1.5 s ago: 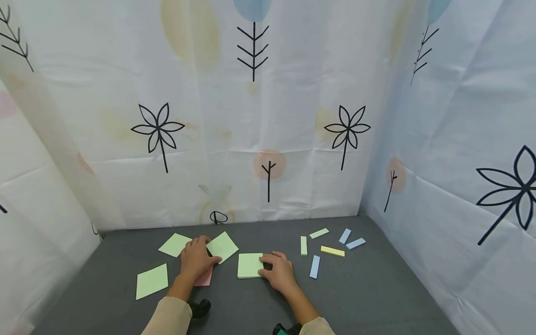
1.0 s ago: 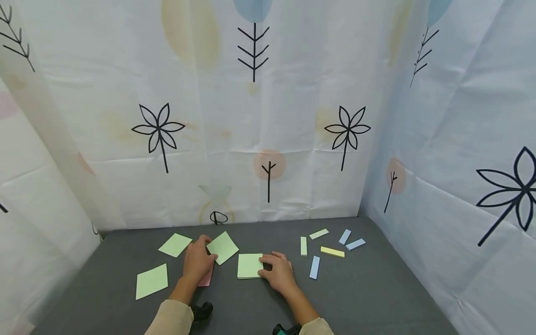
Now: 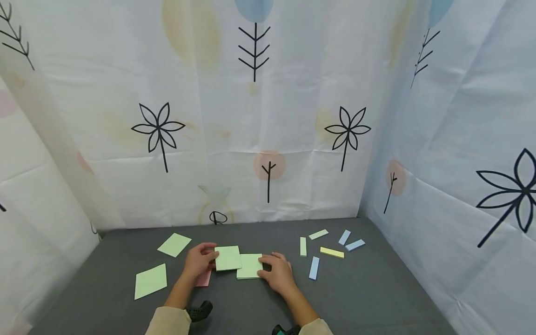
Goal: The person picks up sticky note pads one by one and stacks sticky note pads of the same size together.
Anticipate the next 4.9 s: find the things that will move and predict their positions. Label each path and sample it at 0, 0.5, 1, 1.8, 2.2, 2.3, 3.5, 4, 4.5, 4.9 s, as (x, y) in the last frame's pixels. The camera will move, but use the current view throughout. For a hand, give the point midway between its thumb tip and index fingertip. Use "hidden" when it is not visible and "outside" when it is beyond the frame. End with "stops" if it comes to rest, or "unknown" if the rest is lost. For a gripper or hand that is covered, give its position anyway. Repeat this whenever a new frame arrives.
green square sticky note pad: (228, 258) (238, 262) (249, 264) stops
left hand: (215, 251) (225, 255) (234, 260) (239, 263) (239, 263) (239, 263) (239, 266) (238, 268) (229, 262) (212, 268)

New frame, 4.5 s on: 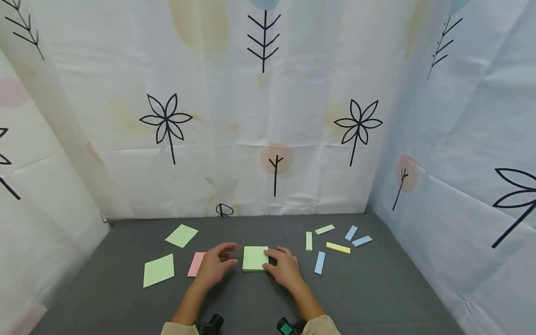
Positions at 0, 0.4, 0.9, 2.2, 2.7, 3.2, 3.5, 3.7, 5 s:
pink square sticky note pad: (202, 264) (202, 264) (202, 264) (209, 259) (210, 259) (210, 260) (210, 260) (210, 260) (228, 257)
left hand: (235, 255) (219, 260) (209, 272) (212, 262) (212, 259) (213, 262) (205, 262) (201, 264) (217, 257)

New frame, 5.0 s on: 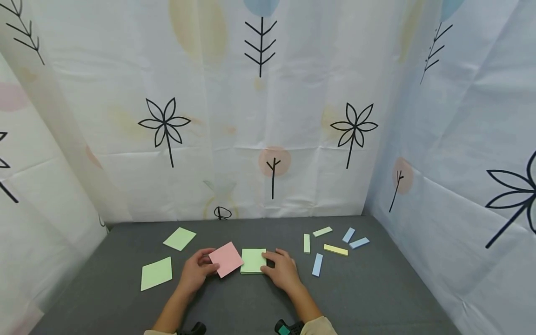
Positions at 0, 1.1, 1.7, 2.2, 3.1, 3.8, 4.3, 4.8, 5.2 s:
pink square sticky note pad: (226, 260) (248, 257) (254, 259) stops
left hand: (215, 260) (235, 252) (242, 252) (242, 252) (243, 254) (243, 254) (236, 251) (215, 245) (202, 245)

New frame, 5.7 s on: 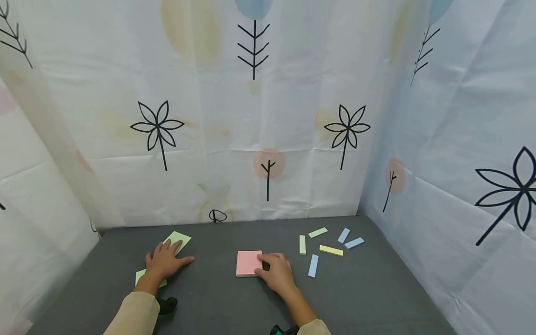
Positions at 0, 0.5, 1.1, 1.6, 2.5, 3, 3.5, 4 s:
green square sticky note pad: (175, 243) (187, 246) (202, 251) (211, 255) (210, 255) (210, 255) (216, 255) (222, 252)
left hand: (184, 251) (193, 255) (207, 261) (213, 264) (212, 263) (212, 264) (212, 268) (221, 260)

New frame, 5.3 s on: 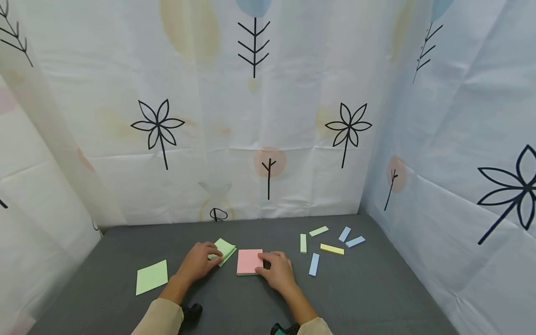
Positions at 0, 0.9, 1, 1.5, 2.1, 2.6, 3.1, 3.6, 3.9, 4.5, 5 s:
green square sticky note pad: (221, 251) (221, 251) (221, 251) (220, 250) (224, 249) (224, 249) (226, 250) (233, 254) (240, 257) (245, 260) (249, 261)
left hand: (220, 260) (216, 256) (214, 256) (212, 255) (215, 251) (213, 247) (214, 248) (220, 249) (227, 251) (234, 253) (237, 254)

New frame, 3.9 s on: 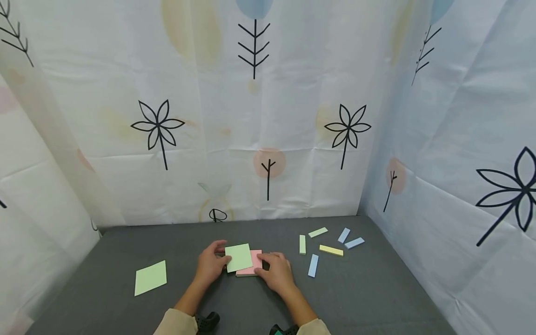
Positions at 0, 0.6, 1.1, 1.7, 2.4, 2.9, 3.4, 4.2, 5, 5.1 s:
green square sticky note pad: (239, 258) (244, 260) (248, 261) stops
left hand: (226, 251) (233, 254) (237, 255) (238, 256) (238, 256) (238, 257) (228, 258) (191, 261) (153, 287) (151, 287)

